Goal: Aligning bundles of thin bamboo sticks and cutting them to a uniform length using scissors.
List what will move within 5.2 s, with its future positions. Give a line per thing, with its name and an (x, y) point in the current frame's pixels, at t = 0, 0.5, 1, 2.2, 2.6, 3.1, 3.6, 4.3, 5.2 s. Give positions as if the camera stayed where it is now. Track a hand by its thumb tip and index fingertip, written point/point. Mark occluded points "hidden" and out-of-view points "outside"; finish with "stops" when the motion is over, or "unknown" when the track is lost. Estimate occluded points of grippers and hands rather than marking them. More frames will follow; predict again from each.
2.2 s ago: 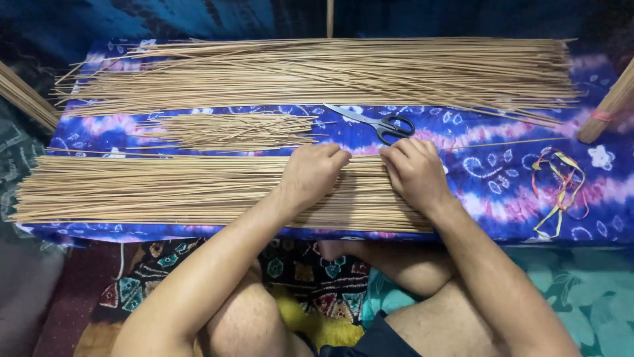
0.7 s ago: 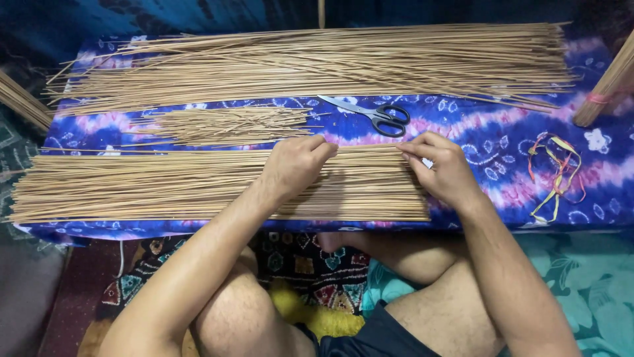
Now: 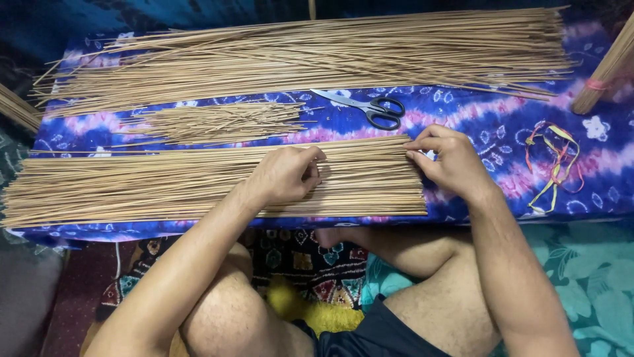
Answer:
thin bamboo stick: hidden hidden (193, 150) (220, 170) (217, 166) (240, 151) (271, 164) (350, 177) (409, 183)
left hand: (314, 183)/(318, 162) (316, 171)/(322, 154) (314, 149)/(316, 142) (319, 151)/(322, 151) (343, 161)/(343, 163) (319, 153)/(316, 152) (338, 168)/(336, 167) (338, 176)/(333, 175) (324, 162)/(317, 160)
right hand: (413, 157)/(407, 151) (422, 160)/(416, 153) (419, 154)/(414, 145) (424, 132)/(435, 115) (370, 172)/(362, 154) (411, 162)/(405, 160) (362, 178)/(361, 178) (364, 188)/(358, 183) (385, 176)/(377, 174)

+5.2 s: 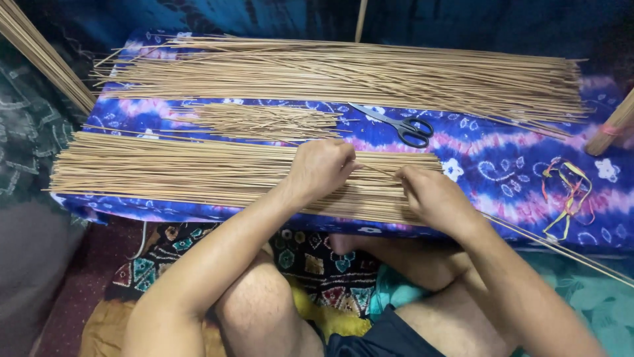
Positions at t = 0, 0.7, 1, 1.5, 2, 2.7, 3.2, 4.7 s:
black-handled scissors: (397, 124) (397, 124) (397, 124) (397, 124) (395, 121) (400, 131) (391, 133) (368, 134)
thin bamboo stick: (431, 193) (430, 200) (426, 199) (393, 214) (372, 217) (367, 215) (366, 217) (362, 218)
left hand: (352, 164)/(346, 162) (354, 166)/(350, 149) (354, 148)/(355, 157) (348, 141)/(360, 130) (336, 149)/(347, 140) (338, 150)/(348, 143) (338, 152)/(348, 145) (339, 155)/(351, 150)
right hand: (409, 184)/(401, 182) (407, 190)/(401, 194) (416, 184)/(402, 184) (388, 201)/(377, 196) (420, 133)/(419, 125) (420, 145)/(423, 136) (388, 155)/(421, 149) (369, 158)/(402, 145)

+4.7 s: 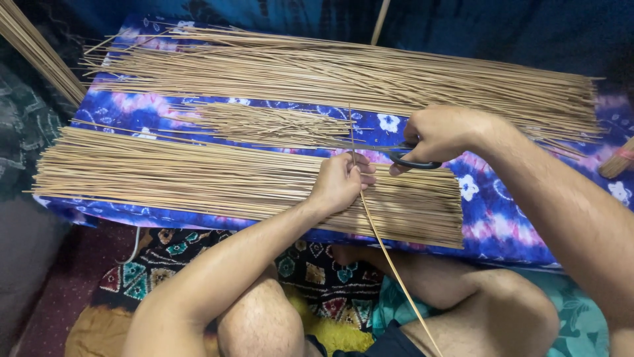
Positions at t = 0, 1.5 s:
black-handled scissors: (391, 150) (422, 145)
thin bamboo stick: (377, 236) (409, 197)
left hand: (356, 169)/(368, 163) (299, 121)/(303, 106)
right hand: (393, 176)/(427, 164) (401, 191)/(390, 199)

